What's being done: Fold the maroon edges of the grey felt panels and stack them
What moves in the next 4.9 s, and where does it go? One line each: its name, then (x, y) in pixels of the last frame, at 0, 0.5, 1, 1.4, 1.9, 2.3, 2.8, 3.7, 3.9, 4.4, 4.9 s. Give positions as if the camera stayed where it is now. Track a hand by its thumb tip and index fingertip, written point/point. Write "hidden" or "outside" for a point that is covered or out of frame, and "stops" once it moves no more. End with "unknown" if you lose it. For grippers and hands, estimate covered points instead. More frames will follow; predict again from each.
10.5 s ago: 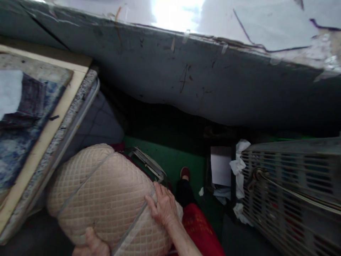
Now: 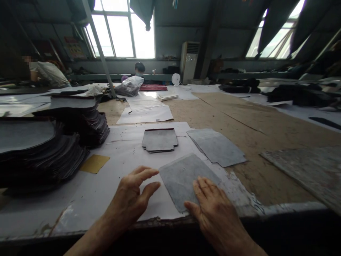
grey felt panel with maroon backing: (188, 181) (150, 207) (150, 212) (154, 214) (155, 215) (156, 215) (156, 215) (158, 216) (159, 216) (156, 215) (160, 214)
left hand: (158, 180)/(162, 171) (162, 174)/(163, 166) (165, 173)/(167, 167) (161, 167)/(170, 167) (166, 169)/(172, 167) (166, 171)/(171, 168) (160, 169)/(169, 165) (149, 172)/(157, 169) (150, 172)/(158, 169) (134, 172)/(146, 169) (136, 174)/(145, 171)
right hand: (188, 199)/(192, 183) (137, 227)/(153, 202) unknown

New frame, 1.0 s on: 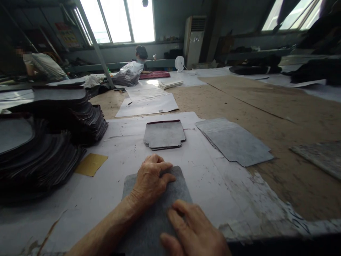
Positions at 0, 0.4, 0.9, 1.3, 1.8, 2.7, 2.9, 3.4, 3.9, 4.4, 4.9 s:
grey felt panel with maroon backing: (157, 212) (161, 216) (162, 219) (164, 219) (164, 218) (167, 219) (169, 219) (165, 218) (170, 217) (173, 217) (175, 213)
left hand: (172, 175)/(175, 168) (168, 169)/(178, 168) (173, 173)/(180, 169) (173, 175)/(180, 170) (166, 172)/(177, 167) (153, 176)/(163, 172) (154, 176)/(163, 171) (135, 177)/(149, 172) (136, 179)/(147, 174) (125, 179)/(138, 176) (125, 181)/(136, 177)

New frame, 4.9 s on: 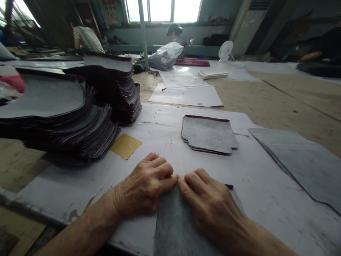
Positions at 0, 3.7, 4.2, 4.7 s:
grey felt panel with maroon backing: (197, 224) (189, 176) (181, 191) (185, 184)

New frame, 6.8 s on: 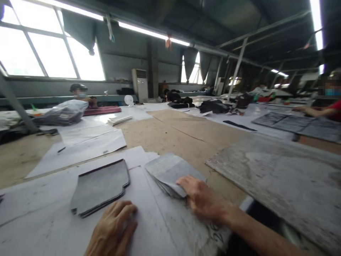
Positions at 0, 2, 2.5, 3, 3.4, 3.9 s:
grey felt panel with maroon backing: (175, 173) (242, 151) outside outside outside outside
right hand: (189, 196)/(177, 188) (245, 137)/(241, 143) unknown

